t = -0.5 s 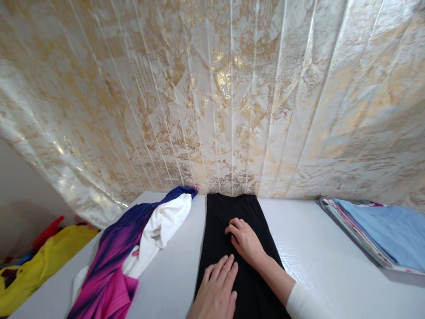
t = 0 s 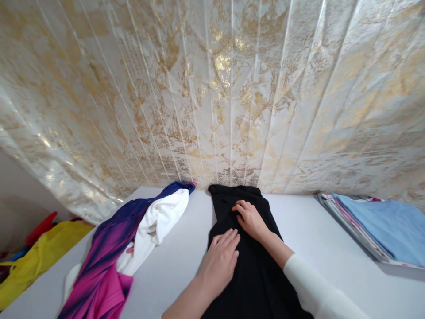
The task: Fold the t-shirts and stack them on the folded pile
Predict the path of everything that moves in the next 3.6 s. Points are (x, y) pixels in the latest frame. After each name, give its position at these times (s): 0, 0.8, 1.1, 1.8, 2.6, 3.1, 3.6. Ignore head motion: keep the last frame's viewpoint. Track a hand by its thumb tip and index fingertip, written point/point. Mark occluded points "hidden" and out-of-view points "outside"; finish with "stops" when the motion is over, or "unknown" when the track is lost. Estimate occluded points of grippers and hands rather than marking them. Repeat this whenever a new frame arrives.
black t-shirt: (244, 241) (248, 257) stops
left hand: (235, 252)/(243, 236) (235, 282)/(255, 285) (241, 278)/(252, 288) (240, 279)/(247, 286) (242, 281)/(249, 289) (231, 286)/(240, 259) (222, 294)/(229, 266)
right hand: (242, 216)/(233, 213) (252, 305)/(256, 314) (252, 315)/outside (251, 301)/(253, 306) (251, 298)/(254, 305) (256, 301)/(242, 291) (254, 304)/(233, 277)

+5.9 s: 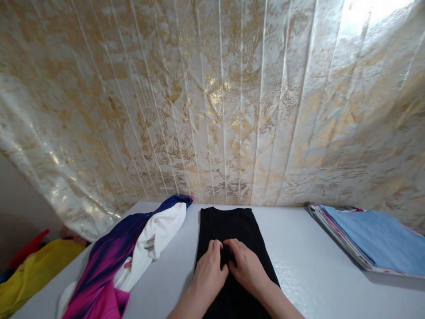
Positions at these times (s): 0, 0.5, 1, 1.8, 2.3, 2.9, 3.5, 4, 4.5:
black t-shirt: (229, 257) (229, 257) (229, 258) (230, 258) (230, 259) (231, 257) (233, 256) (232, 251) (232, 248)
left hand: (219, 266)/(223, 250) (218, 257)/(225, 255) (217, 257)/(222, 256) (211, 278)/(227, 271) (210, 282)/(226, 262) (224, 270)/(233, 268) (243, 287)/(249, 267) (264, 290)/(258, 260) (265, 291)/(258, 260)
right hand: (237, 262)/(224, 246) (241, 254)/(231, 252) (235, 258)/(230, 259) (231, 256)/(227, 259) (230, 259)/(225, 261) (261, 272)/(242, 265) (262, 253)/(250, 251) (249, 225)/(246, 218) (249, 209)/(245, 205)

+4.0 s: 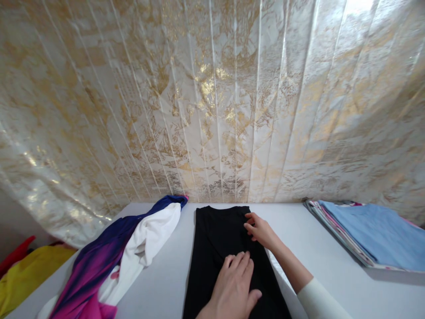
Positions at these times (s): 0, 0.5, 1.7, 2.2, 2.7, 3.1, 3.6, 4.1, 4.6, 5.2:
black t-shirt: (229, 253) (229, 250) (228, 247) (227, 250) (225, 251) (222, 248) (224, 249) (224, 248) (225, 254) (230, 257)
left hand: (263, 295)/(257, 263) (265, 296)/(257, 262) (259, 288)/(253, 260) (260, 287)/(253, 260) unknown
right hand: (246, 224)/(244, 217) (247, 208)/(242, 203) (250, 207)/(241, 207) (240, 221)/(232, 217) (196, 209)/(198, 205) (196, 210)/(199, 207) (231, 235)/(231, 221) (229, 233)/(235, 217) (229, 255)/(231, 233) (245, 258)/(242, 238)

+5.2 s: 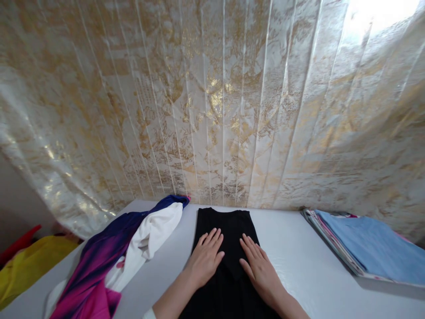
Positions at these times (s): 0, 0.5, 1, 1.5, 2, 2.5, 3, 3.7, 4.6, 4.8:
left hand: (221, 253)/(225, 237) (208, 263)/(217, 255) (211, 259)/(216, 259) (206, 267)/(219, 265) (208, 279)/(219, 275) (208, 279)/(218, 271) (212, 282)/(219, 274) (212, 282)/(220, 262) (234, 288)/(237, 257) (235, 290)/(240, 261)
right hand: (241, 259)/(240, 240) (229, 279)/(221, 250) (232, 271)/(218, 254) (226, 256)/(221, 257) (228, 260)/(221, 257) (225, 263)/(221, 265) (226, 259)/(221, 259) (224, 260)/(219, 261) (242, 249)/(233, 232) (243, 231)/(239, 221)

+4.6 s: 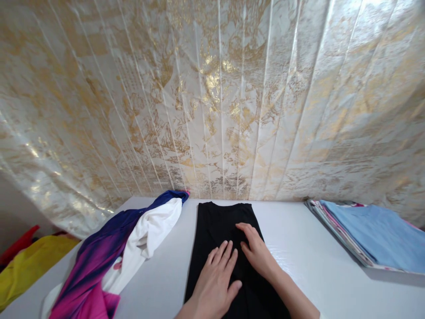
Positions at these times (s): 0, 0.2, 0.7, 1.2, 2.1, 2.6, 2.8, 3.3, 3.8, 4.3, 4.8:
left hand: (238, 284)/(241, 252) (239, 286)/(244, 257) (231, 252)/(233, 237) (216, 225)/(216, 224) (218, 235)/(223, 221) (219, 245)/(222, 229) (218, 247)/(222, 232) (215, 255)/(226, 244) (205, 269)/(223, 256) (215, 251)/(221, 238) (219, 250)/(220, 231)
right hand: (246, 244)/(236, 227) (246, 225)/(241, 214) (254, 211)/(245, 204) (249, 206)/(243, 204) (238, 216)/(233, 206) (226, 234)/(229, 217) (224, 249)/(223, 229) (224, 252)/(223, 232) (224, 252)/(223, 232) (222, 262)/(217, 239) (224, 248)/(222, 230)

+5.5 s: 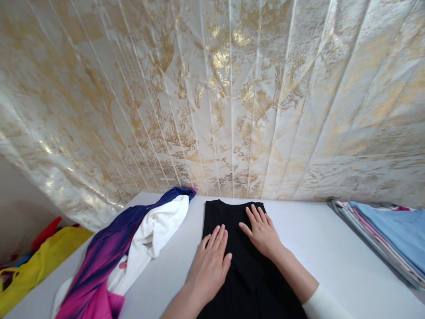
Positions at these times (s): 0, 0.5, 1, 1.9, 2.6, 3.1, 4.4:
left hand: (228, 254)/(229, 231) (228, 254)/(229, 233) (222, 222)/(220, 209) (241, 235)/(239, 217) (233, 224)/(234, 224) (228, 221)/(231, 219) (244, 249)/(248, 232)
right hand: (239, 224)/(246, 209) (233, 228)/(234, 211) (227, 237)/(226, 218) (259, 217)/(254, 206) (270, 210)/(255, 205) (264, 204)/(262, 204) (268, 207)/(264, 199)

